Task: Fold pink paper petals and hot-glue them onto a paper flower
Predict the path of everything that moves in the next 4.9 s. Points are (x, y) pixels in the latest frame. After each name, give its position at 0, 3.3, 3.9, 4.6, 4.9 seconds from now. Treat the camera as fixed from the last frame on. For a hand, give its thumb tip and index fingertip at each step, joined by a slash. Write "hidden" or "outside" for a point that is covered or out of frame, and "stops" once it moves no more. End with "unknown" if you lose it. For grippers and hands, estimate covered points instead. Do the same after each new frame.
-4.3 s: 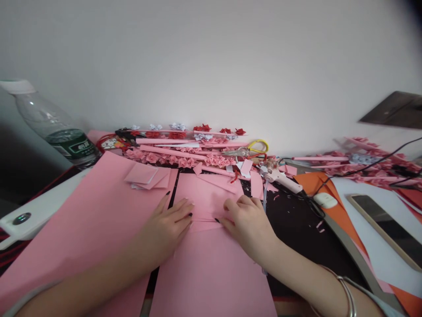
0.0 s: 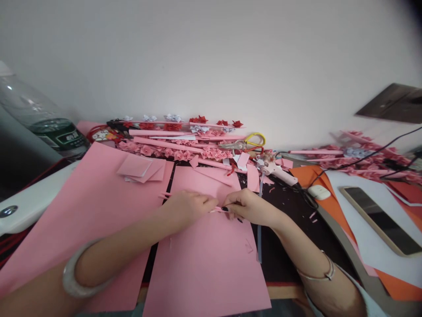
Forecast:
right hand: (230, 207)/(228, 217) (225, 208)/(230, 222) (226, 211)/(234, 223) (222, 212)/(221, 209) (223, 206)/(222, 210)

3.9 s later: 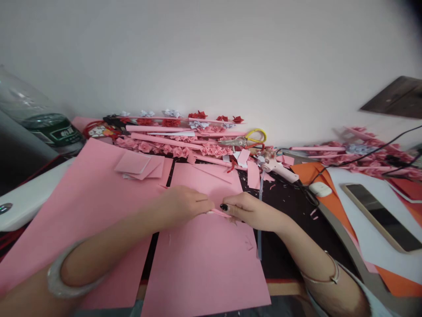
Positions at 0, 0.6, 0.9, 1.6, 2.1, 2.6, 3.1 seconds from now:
folded pink paper strip: (211, 208) (210, 202) (211, 201) stops
right hand: (226, 209)/(234, 220) (222, 209)/(221, 206) (223, 203)/(222, 207) (224, 202)/(223, 203) (228, 200)/(227, 209) (225, 200)/(229, 209) (223, 200)/(222, 204)

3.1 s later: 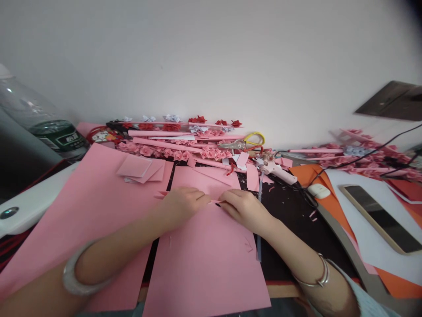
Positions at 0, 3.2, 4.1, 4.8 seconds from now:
left hand: (205, 201)/(208, 203) (201, 199)/(204, 201) (207, 198)/(202, 202) (206, 198)/(199, 201)
right hand: (222, 202)/(221, 206) (234, 202)/(229, 195) (231, 196)/(228, 204) (225, 197)/(225, 201)

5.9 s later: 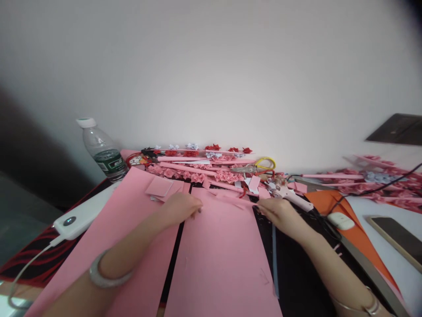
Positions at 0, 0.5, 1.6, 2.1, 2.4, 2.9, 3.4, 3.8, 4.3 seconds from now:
folded pink paper strip: (226, 203) (220, 208) (227, 199) (224, 211) (226, 215) (229, 214) (236, 209) (239, 202) (247, 209)
left hand: (202, 206)/(200, 217) (227, 211)/(235, 220) (210, 195)/(202, 178) (219, 204)/(220, 206) (217, 205)/(218, 205) (216, 210)/(221, 207) (218, 214)/(222, 211) (217, 207)/(222, 204) (228, 225)/(235, 220)
right hand: (256, 206)/(262, 217) (236, 223)/(236, 243) (246, 213)/(237, 206) (241, 218)/(228, 209) (241, 218)/(228, 215) (241, 216)/(237, 214) (251, 207)/(248, 200) (253, 204)/(253, 203) (245, 210)/(248, 225)

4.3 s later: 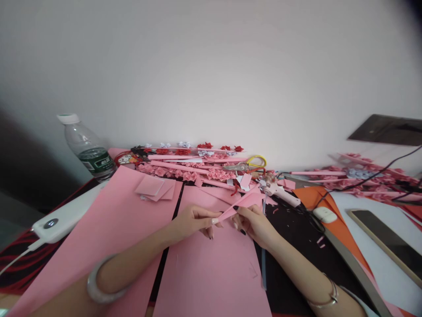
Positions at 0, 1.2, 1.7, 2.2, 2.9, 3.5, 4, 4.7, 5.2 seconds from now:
folded pink paper strip: (237, 205) (232, 207) (231, 203) (220, 193) (214, 189) (212, 189) (215, 192) stops
pale pink hot glue gun: (280, 191) (280, 191) (280, 191) (276, 189) (282, 179) (264, 191) (251, 198) (249, 197) (252, 194)
cluster of white paper scraps: hidden hidden hidden (241, 183) (241, 183) (240, 204) (220, 215) (219, 214) (221, 211)
left hand: (219, 221)/(226, 217) (222, 219)/(228, 222) (222, 215)/(217, 226) (213, 204)/(208, 217) (207, 202)/(207, 212) (205, 200)/(208, 209) (208, 201)/(206, 213) stops
right hand: (235, 206)/(238, 221) (232, 206)/(231, 221) (230, 209)/(231, 221) (280, 196)/(284, 186) (275, 185)/(276, 181) (256, 198)/(256, 197) (241, 208)/(238, 201) (239, 207)/(243, 214) (243, 203)/(250, 214)

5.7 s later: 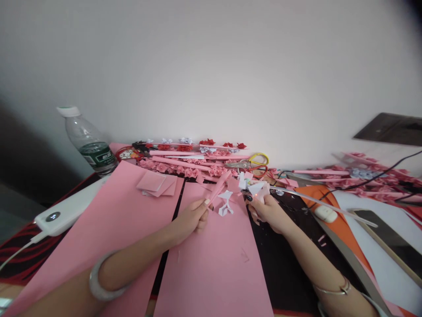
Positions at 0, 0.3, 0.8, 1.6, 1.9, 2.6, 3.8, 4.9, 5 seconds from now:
folded pink paper strip: (218, 189) (218, 189) (216, 189) (216, 187) (218, 188) (219, 187) (219, 187) (209, 181) (208, 181)
pale pink hot glue gun: (258, 189) (258, 189) (251, 193) (257, 190) (257, 189) (257, 189) (256, 189) (242, 202) (242, 203)
right hand: (247, 196)/(254, 208) (248, 195)/(254, 206) (242, 201)/(251, 216) (247, 195)/(249, 204) (247, 195)/(251, 205) (247, 196)/(250, 205) (245, 198)/(252, 211) (240, 210)/(237, 204) (239, 210)/(236, 204)

